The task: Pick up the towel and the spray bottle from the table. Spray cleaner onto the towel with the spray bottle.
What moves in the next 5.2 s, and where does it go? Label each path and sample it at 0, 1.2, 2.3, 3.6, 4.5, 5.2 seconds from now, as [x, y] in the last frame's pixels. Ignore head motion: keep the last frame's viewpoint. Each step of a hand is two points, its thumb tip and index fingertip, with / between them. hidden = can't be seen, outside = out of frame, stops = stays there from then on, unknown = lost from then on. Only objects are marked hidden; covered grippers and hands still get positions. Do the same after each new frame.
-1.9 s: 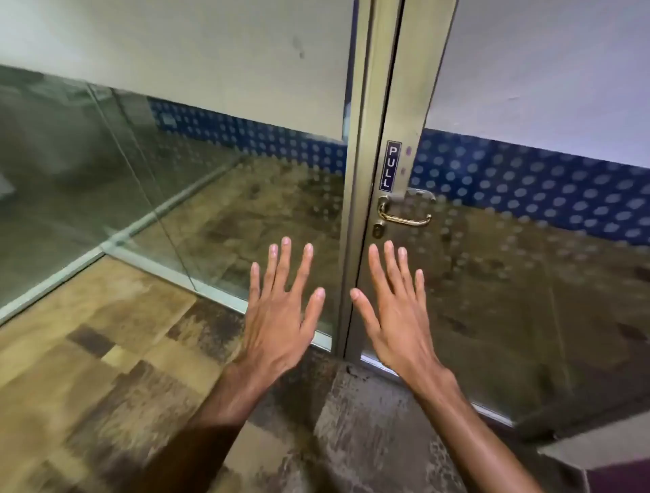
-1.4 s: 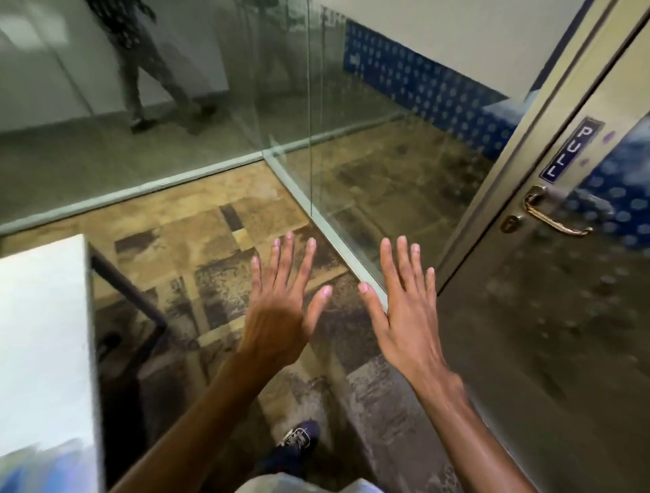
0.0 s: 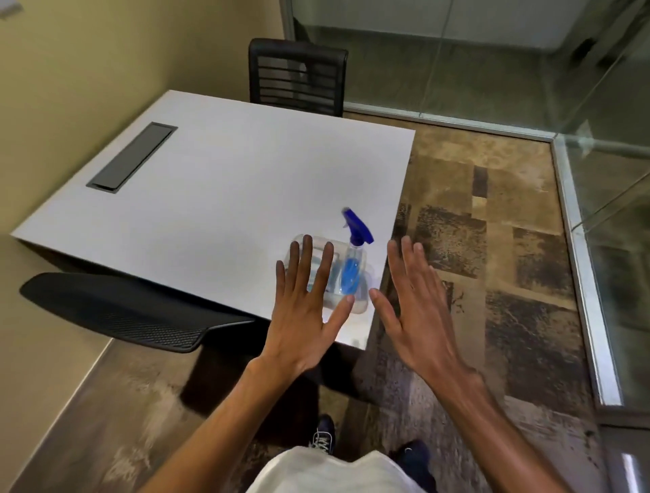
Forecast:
green and white striped towel: [316, 272] [316, 272] [308, 266] [288, 248] [289, 248] [295, 226]
spray bottle with blue trigger head: [353, 256] [353, 256] [353, 256] [353, 256] [359, 257] [350, 282]
left hand: [350, 294]/[324, 245] [282, 292]/[295, 249] [278, 242]/[287, 239] [262, 246]/[264, 213] [266, 247]/[263, 209] [271, 226]/[266, 187]
right hand: [376, 287]/[397, 242] [313, 296]/[321, 266] [315, 278]/[320, 258] [325, 252]/[324, 250] [338, 224]/[345, 217] [312, 231]/[315, 230]

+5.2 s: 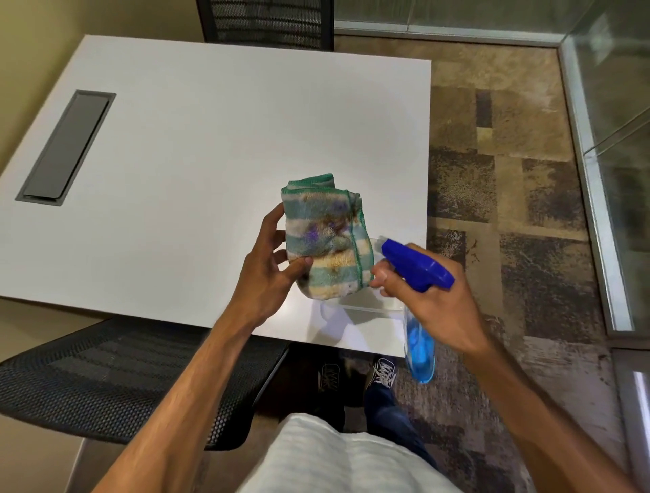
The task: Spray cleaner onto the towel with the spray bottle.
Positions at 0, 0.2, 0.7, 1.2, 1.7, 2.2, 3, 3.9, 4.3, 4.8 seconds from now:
green and white striped towel: [327, 239] [329, 237] [330, 234] [330, 232] [329, 229] [310, 233] [314, 245] [321, 243] [320, 240] [335, 257]
spray bottle with blue trigger head: [417, 310] [406, 322] [397, 328] [400, 326] [427, 285] [405, 259] [401, 260] [410, 266] [418, 264] [418, 264]
left hand: [307, 259]/[289, 204] [312, 257]/[293, 202] [314, 256]/[294, 200] [315, 255]/[295, 199] [308, 256]/[288, 200] [296, 260]/[267, 213] [299, 271]/[271, 227] [305, 268]/[280, 224] [304, 267]/[277, 221] [315, 288]/[286, 214]
right hand: [380, 274]/[381, 269] [368, 280]/[369, 277] [360, 273]/[360, 270] [365, 274]/[369, 279] [401, 246]/[400, 244] [383, 241]/[397, 231] [383, 259]/[399, 235] [397, 272]/[417, 234] [435, 297]/[461, 272] [375, 271]/[380, 241]

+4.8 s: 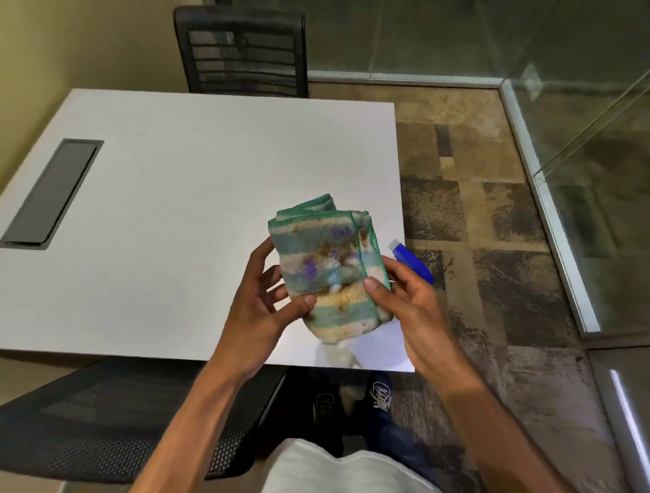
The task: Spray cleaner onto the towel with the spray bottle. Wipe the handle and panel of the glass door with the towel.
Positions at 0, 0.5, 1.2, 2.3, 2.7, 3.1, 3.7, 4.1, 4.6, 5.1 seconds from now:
green and white striped towel: [330, 271] [437, 315] outside outside outside outside outside outside outside outside
left hand: [315, 300]/[285, 238] [440, 361]/[440, 302] outside outside outside outside outside outside outside outside
right hand: [366, 281]/[367, 255] [453, 338]/[467, 301] outside outside outside outside outside outside outside outside

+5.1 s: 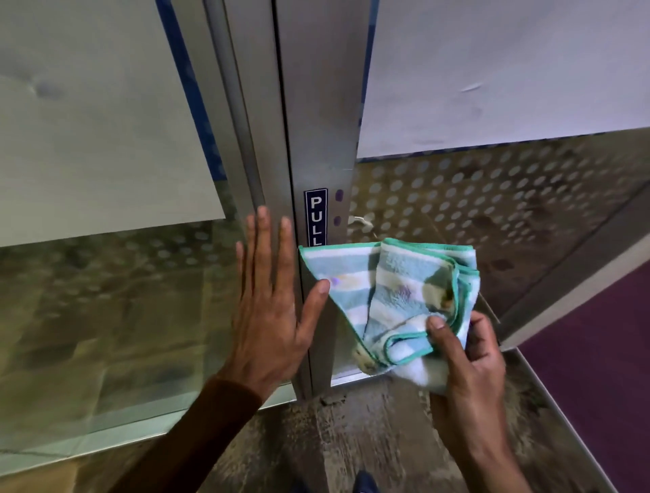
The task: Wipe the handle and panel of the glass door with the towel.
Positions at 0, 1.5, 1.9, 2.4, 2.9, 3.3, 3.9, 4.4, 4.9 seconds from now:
green and white striped towel: [396, 303] [391, 285] [381, 210] [358, 188] [350, 227] [364, 246] [362, 183] [352, 225] [381, 242]
left hand: [325, 278]/[284, 220] [325, 307]/[298, 256] [310, 271]/[287, 217] [301, 248]/[270, 203] [298, 257]/[270, 206] [295, 253]/[268, 205] [297, 245]/[269, 203] [296, 245]/[269, 207] [290, 242]/[251, 207]
right hand: [432, 322]/[436, 315] [417, 317]/[403, 288] [421, 240]/[394, 211] [353, 209]/[341, 190] [347, 243]/[334, 229] [366, 261]/[351, 249] [359, 208]/[339, 184] [346, 245]/[326, 229] [378, 262]/[360, 246]

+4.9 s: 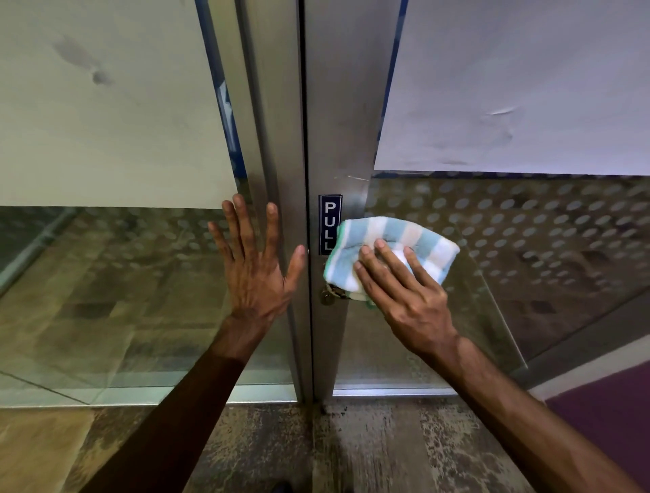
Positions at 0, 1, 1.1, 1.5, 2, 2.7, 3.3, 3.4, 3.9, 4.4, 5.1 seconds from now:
green and white striped towel: [388, 256] [363, 242] [362, 248] [398, 253] [354, 197] [346, 261] [440, 246] [475, 227] [353, 219] [347, 256] [376, 281]
left hand: [300, 242]/[264, 202] [302, 235]/[275, 191] [303, 235]/[276, 191] [303, 235]/[275, 191] [298, 230]/[269, 186] [292, 226]/[270, 182] [295, 228]/[272, 184] [295, 227]/[272, 183] [282, 225]/[263, 182] [294, 222]/[271, 177] [299, 228]/[276, 184]
right hand: [382, 276]/[365, 256] [352, 259]/[334, 240] [354, 269]/[335, 249] [412, 266]/[381, 249] [369, 222]/[359, 194] [356, 276]/[341, 251] [453, 259]/[446, 248] [480, 251]/[483, 237] [366, 227]/[354, 221] [354, 258]/[345, 253] [392, 288]/[378, 264]

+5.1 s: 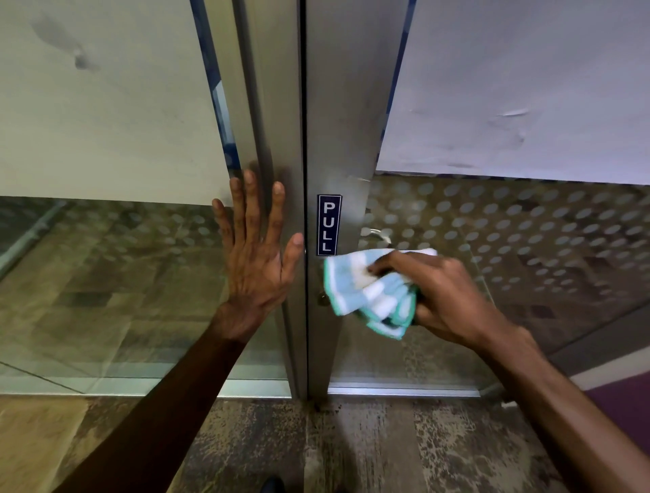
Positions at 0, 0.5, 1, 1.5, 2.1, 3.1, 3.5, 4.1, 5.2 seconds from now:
green and white striped towel: [374, 287] [389, 294] [331, 290] [335, 287] [344, 283] [380, 289] [400, 287] [443, 307] [381, 303]
left hand: [295, 229]/[273, 183] [295, 227]/[274, 181] [291, 240]/[269, 197] [294, 238]/[271, 193] [303, 243]/[281, 200] [311, 246]/[290, 206] [315, 244]/[295, 205] [321, 242]/[300, 204] [316, 241]/[298, 198]
right hand: [391, 295]/[376, 269] [415, 308]/[394, 285] [328, 332]/[317, 304] [322, 302]/[340, 281] [342, 303]/[329, 288] [387, 312]/[373, 307] [404, 311]/[391, 307] [446, 319]/[457, 276] [392, 275]/[400, 281]

